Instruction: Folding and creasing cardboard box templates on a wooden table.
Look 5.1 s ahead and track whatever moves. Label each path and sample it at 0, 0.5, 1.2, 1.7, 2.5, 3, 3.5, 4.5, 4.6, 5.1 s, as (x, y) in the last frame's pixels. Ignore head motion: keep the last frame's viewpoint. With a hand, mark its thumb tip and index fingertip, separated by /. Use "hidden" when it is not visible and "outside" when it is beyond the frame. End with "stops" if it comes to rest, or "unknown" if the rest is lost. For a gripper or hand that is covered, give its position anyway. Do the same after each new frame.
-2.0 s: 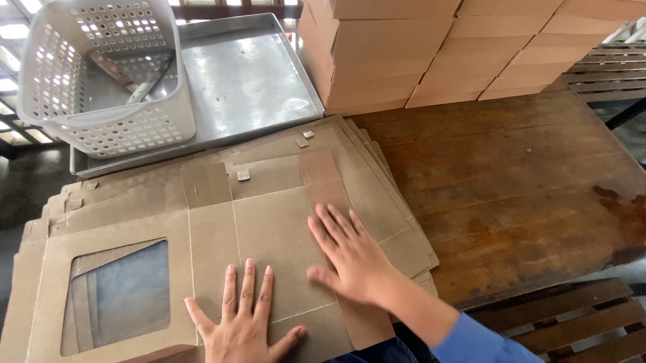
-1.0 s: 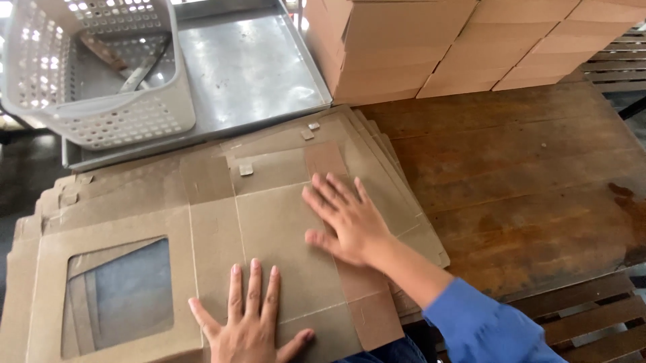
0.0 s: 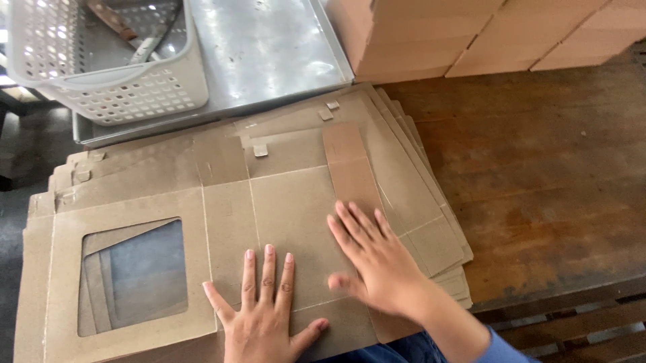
brown cardboard box template with window: (224, 247) (224, 249) (217, 249) (216, 247) (215, 258) (216, 250) stops
right hand: (327, 281)/(330, 218) (308, 169)/(323, 124) outside/(338, 291) (303, 229)/(316, 177) (329, 345)/(342, 262) (322, 292)/(335, 224) (295, 172)/(327, 125) (337, 360)/(363, 280) (331, 328)/(356, 252) (306, 189)/(338, 138)

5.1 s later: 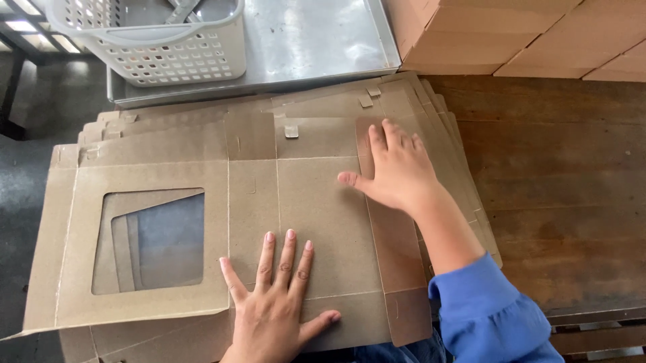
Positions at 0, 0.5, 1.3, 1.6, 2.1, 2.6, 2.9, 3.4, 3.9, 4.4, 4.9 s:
right hand: (338, 176)/(374, 126) (343, 272)/(386, 201) (347, 309)/(382, 230) (333, 205)/(369, 146) (332, 195)/(374, 134) (352, 353)/(387, 269) (379, 345)/(392, 298) (339, 242)/(370, 180) (339, 197)/(360, 138) (355, 336)/(381, 267) (351, 304)/(375, 238)

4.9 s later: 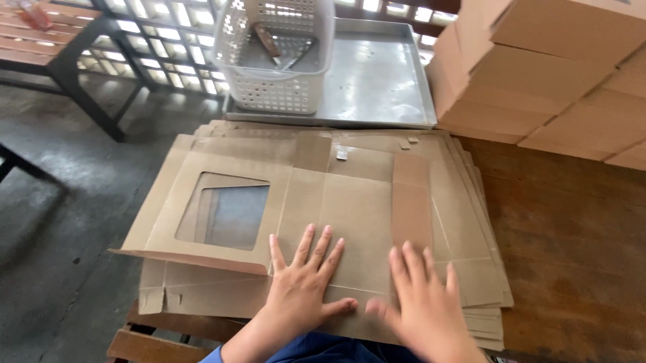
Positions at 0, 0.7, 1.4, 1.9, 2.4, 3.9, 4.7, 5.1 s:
right hand: (366, 303)/(396, 249) (369, 228)/(393, 191) (372, 216)/(397, 183) (370, 239)/(395, 199) (389, 344)/(404, 298) (377, 308)/(399, 254) (371, 217)/(393, 187) (378, 324)/(397, 272)

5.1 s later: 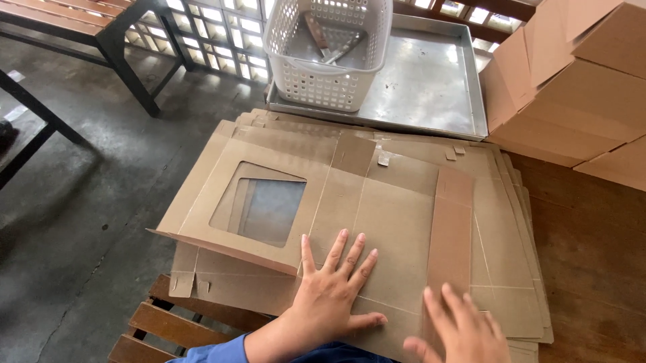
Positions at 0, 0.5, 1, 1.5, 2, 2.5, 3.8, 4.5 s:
right hand: (403, 341)/(427, 289) (415, 262)/(420, 234) (411, 210)/(432, 184) (407, 274)/(434, 234) (405, 323)/(432, 276) (410, 212)/(432, 185) (416, 224)/(445, 200) outside/(430, 312)

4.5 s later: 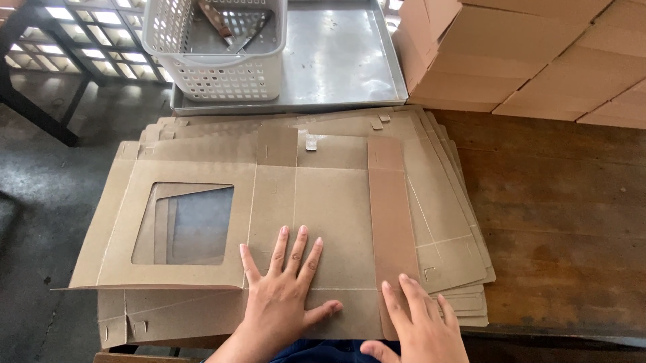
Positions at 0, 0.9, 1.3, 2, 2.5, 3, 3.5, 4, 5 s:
right hand: (360, 345)/(385, 283) (346, 199)/(372, 161) (361, 300)/(380, 245) (361, 260)/(382, 213) (348, 180)/(368, 155) (358, 292)/(377, 238) (358, 287)/(375, 237) (349, 189)/(370, 159) (370, 343)/(391, 286)

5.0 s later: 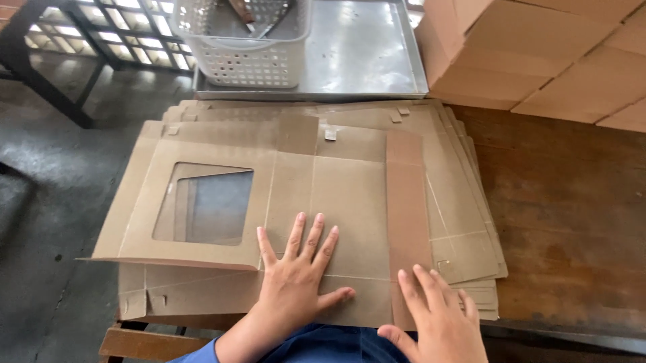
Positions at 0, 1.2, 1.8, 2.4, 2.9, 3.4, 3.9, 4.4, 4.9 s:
right hand: (380, 329)/(403, 274) (363, 168)/(392, 138) (375, 310)/(408, 258) (370, 213)/(400, 181) (360, 202)/(398, 168) (368, 320)/(403, 262) (365, 247)/(397, 203) (367, 200)/(398, 167) (379, 330)/(406, 275)

